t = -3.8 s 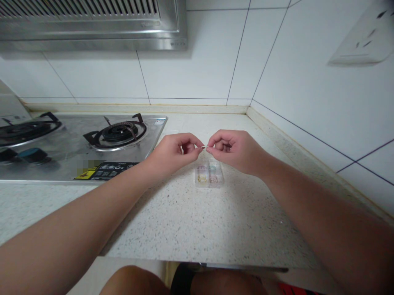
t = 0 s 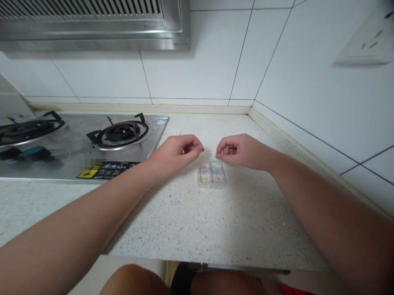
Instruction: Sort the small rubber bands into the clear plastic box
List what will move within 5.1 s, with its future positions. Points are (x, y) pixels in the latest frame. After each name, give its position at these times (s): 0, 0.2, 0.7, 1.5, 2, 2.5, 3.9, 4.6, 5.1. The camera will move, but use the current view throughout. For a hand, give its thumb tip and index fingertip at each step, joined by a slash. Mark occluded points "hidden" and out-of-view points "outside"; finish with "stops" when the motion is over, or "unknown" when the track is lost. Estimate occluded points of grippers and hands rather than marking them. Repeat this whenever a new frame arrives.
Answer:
small pale green rubber band: (215, 159) (216, 164) (216, 169) hidden hidden hidden hidden hidden hidden
small pink rubber band: hidden hidden hidden hidden hidden hidden (197, 150) (204, 152) (209, 143)
left hand: (200, 150)/(201, 154) (200, 151)/(201, 155) (200, 151)/(200, 155) (182, 131)/(182, 134) (165, 145)/(166, 145) (165, 151)/(164, 151) (199, 148)/(198, 152) (207, 152)/(206, 157) (207, 146)/(207, 148)
right hand: (217, 158)/(219, 158) (219, 163)/(219, 163) (219, 168)/(220, 169) (218, 156)/(220, 159) (219, 155)/(221, 158) (219, 157)/(221, 160) (213, 156)/(211, 155) (209, 153)/(209, 152) (209, 147)/(215, 147)

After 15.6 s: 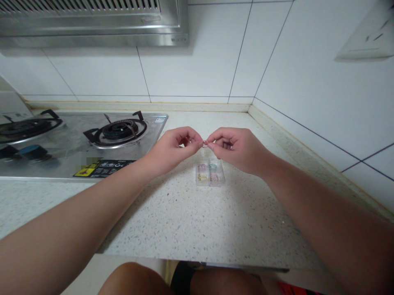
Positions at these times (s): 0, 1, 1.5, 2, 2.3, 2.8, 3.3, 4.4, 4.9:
small pink rubber band: (205, 144) (206, 143) (207, 143) (206, 143) (206, 144) (206, 143) (205, 144) (205, 147) (204, 156)
left hand: (204, 143)/(201, 146) (205, 145)/(203, 147) (205, 145)/(203, 147) (207, 147)/(203, 147) (206, 145)/(204, 147) (203, 144)/(204, 146) (203, 144)/(204, 147) (201, 144)/(199, 149) (192, 145)/(192, 148)
right hand: (207, 146)/(207, 148) (208, 145)/(213, 145) (207, 146)/(215, 146) (208, 145)/(211, 147) (208, 145)/(210, 147) (209, 145)/(208, 147) (209, 146)/(210, 148) (207, 149)/(212, 149) (205, 157)/(206, 157)

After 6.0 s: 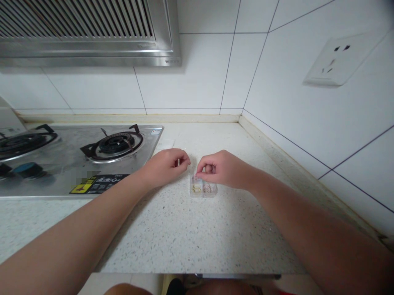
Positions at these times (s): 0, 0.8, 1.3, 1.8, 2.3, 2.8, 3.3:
left hand: (188, 163)/(188, 167) (189, 166)/(189, 169) (188, 165)/(189, 169) (185, 163)/(185, 166) (162, 155)/(161, 154) (159, 160)/(159, 160) (159, 166)/(160, 167)
right hand: (198, 177)/(199, 176) (199, 173)/(200, 172) (198, 174)/(199, 173) (203, 165)/(203, 167) (209, 157)/(209, 160) stops

